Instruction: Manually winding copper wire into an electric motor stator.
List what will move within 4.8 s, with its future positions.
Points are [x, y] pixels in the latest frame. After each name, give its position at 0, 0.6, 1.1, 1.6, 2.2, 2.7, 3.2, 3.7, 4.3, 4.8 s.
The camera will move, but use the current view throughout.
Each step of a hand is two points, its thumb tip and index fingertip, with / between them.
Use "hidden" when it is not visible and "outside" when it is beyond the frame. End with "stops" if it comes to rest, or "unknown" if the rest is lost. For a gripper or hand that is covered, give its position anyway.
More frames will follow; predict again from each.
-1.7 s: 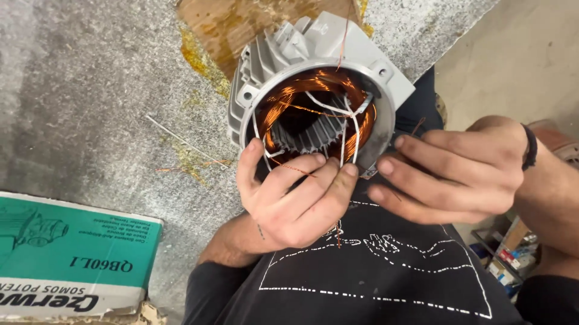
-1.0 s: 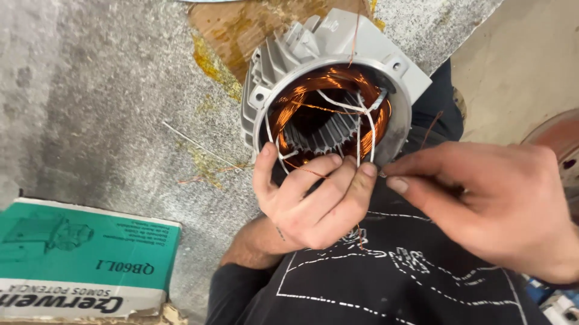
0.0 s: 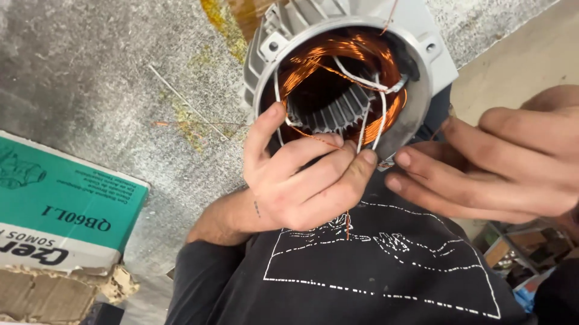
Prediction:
thin copper wire leads: [409, 155] [399, 165] [412, 165] [415, 160] [413, 180] [416, 179] [515, 213] [488, 259] [405, 231] [377, 219]
left hand: [354, 152]/[364, 160] [354, 154]/[366, 163] [357, 156]/[366, 164] [362, 157]/[373, 157] [363, 164]/[371, 172] [357, 176]/[373, 167] [367, 169]/[378, 172] [370, 175]/[374, 181] [363, 172]/[372, 176] [355, 172]/[362, 188]
right hand: [432, 151]/[398, 178] [397, 179]/[397, 162] [447, 186]/[451, 158] [445, 138]/[397, 184] [414, 189]/[391, 185] [403, 184]/[396, 166] [455, 186]/[438, 195] [456, 192]/[425, 199] [448, 182]/[398, 185] [409, 197]/[395, 188]

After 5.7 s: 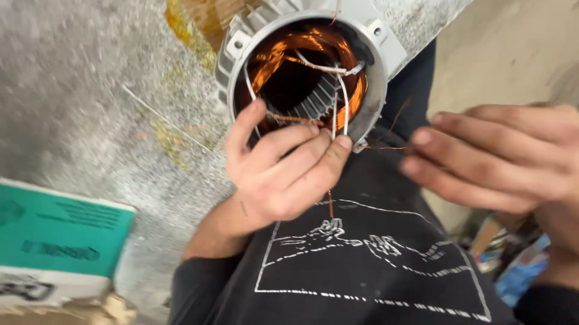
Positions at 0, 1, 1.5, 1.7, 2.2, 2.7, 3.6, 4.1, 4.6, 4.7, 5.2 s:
thin copper wire leads: [385, 148] [383, 159] [358, 162] [346, 168] [341, 170] [370, 143] [473, 160] [459, 146] [448, 162] [442, 154] [443, 145]
left hand: [331, 138]/[339, 140] [358, 154]/[356, 162] [342, 149]/[336, 154] [337, 148]/[331, 152] [331, 150]/[327, 152] [353, 167]/[357, 171] [419, 144]/[423, 150] [408, 146]/[411, 153] [422, 146]/[412, 151] [426, 146]/[414, 150] [415, 162]/[410, 171]
right hand: [436, 148]/[410, 144] [415, 156]/[385, 168] [402, 156]/[373, 163] [377, 157]/[351, 169] [366, 166]/[346, 181] [386, 139]/[385, 131] [487, 154]/[510, 141] [505, 138]/[482, 151] [474, 154]/[448, 161] [474, 147]/[446, 156] [443, 129]/[457, 137]

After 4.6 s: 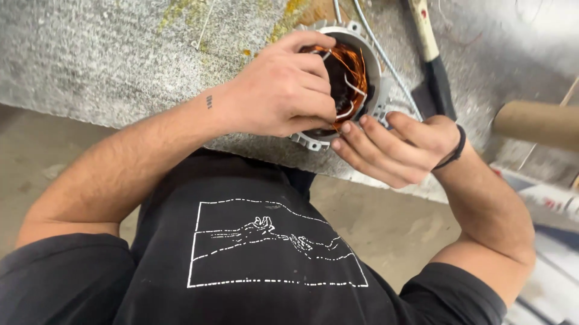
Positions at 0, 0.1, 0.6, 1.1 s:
thin copper wire leads: [338, 133] [338, 126] [334, 142] [329, 163]
left hand: [328, 121]/[323, 115] [330, 123]/[325, 114] [322, 118]/[315, 122] [339, 122]/[345, 122]
right hand: [354, 136]/[340, 129] [356, 134]/[341, 126] [339, 135]/[347, 137] [345, 168]/[341, 160]

